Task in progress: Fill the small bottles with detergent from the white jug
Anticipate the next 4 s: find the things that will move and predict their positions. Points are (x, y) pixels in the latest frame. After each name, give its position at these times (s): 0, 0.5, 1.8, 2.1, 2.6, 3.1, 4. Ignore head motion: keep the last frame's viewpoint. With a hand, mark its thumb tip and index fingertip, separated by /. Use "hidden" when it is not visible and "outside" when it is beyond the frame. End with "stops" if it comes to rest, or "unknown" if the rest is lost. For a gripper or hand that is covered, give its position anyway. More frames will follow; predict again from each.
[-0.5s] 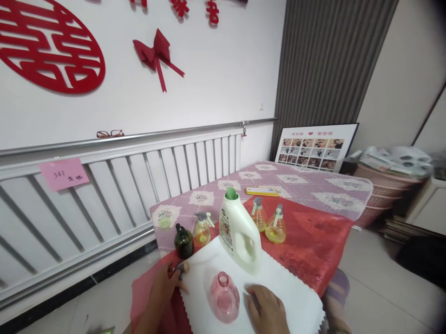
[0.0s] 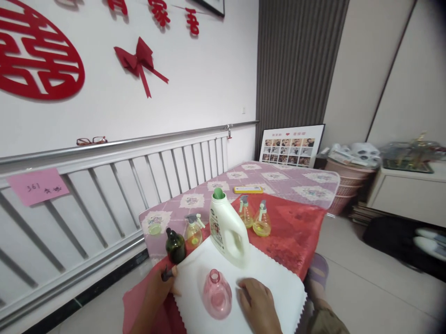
pink translucent bottle: (217, 294) (217, 294) (217, 294) (217, 294) (223, 296) (224, 299) (225, 299)
gray and peach spray head: (168, 275) (146, 283) (216, 221) (226, 211) (217, 252) (215, 261) (212, 263)
left hand: (174, 274)/(170, 275) (155, 283)/(151, 279) (193, 230)/(193, 195) (189, 267)/(188, 250) (217, 277)/(213, 264) stops
right hand: (241, 289)/(237, 286) (243, 291)/(239, 289) (209, 241)/(214, 239) (218, 221)/(220, 223) (210, 262)/(212, 261) (209, 274)/(208, 269) (208, 273)/(208, 271)

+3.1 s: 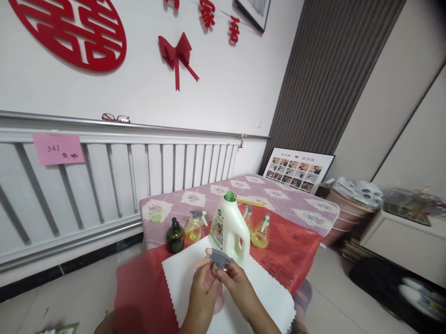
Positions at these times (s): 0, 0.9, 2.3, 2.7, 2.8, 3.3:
gray and peach spray head: (220, 259) (217, 260) (216, 267) stops
right hand: (215, 268)/(212, 265) (213, 268)/(211, 266) (208, 274)/(219, 274) (221, 283)/(215, 260) (220, 281)/(213, 261) (218, 283)/(218, 277)

